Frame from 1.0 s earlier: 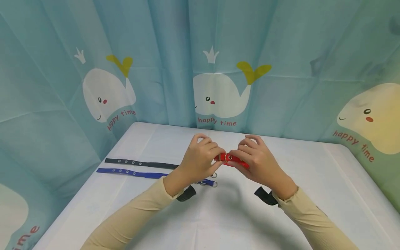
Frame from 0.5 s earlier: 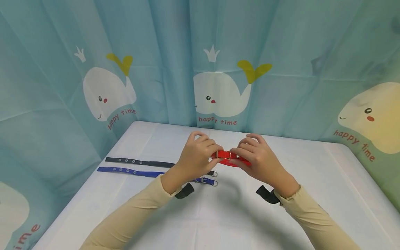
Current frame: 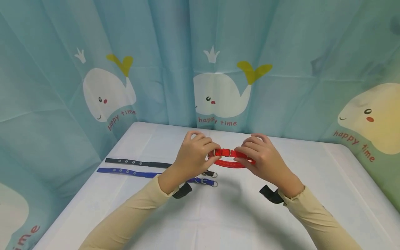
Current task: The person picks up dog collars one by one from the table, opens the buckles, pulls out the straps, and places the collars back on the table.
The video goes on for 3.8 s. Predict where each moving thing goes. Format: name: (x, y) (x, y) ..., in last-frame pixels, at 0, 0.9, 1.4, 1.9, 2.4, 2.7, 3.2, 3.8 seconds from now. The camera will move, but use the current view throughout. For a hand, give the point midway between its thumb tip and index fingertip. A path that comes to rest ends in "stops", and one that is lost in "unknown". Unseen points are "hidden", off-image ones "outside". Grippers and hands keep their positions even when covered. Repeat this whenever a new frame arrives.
red dog collar: (228, 164) (226, 167) (221, 177) (223, 175) (221, 159) (229, 151) (212, 150) (179, 146)
left hand: (220, 154) (220, 153) (230, 159) (230, 158) (226, 157) (216, 156) (162, 150) (140, 141)
right hand: (234, 156) (250, 163) (235, 162) (236, 159) (272, 157) (310, 153) (273, 155) (220, 155)

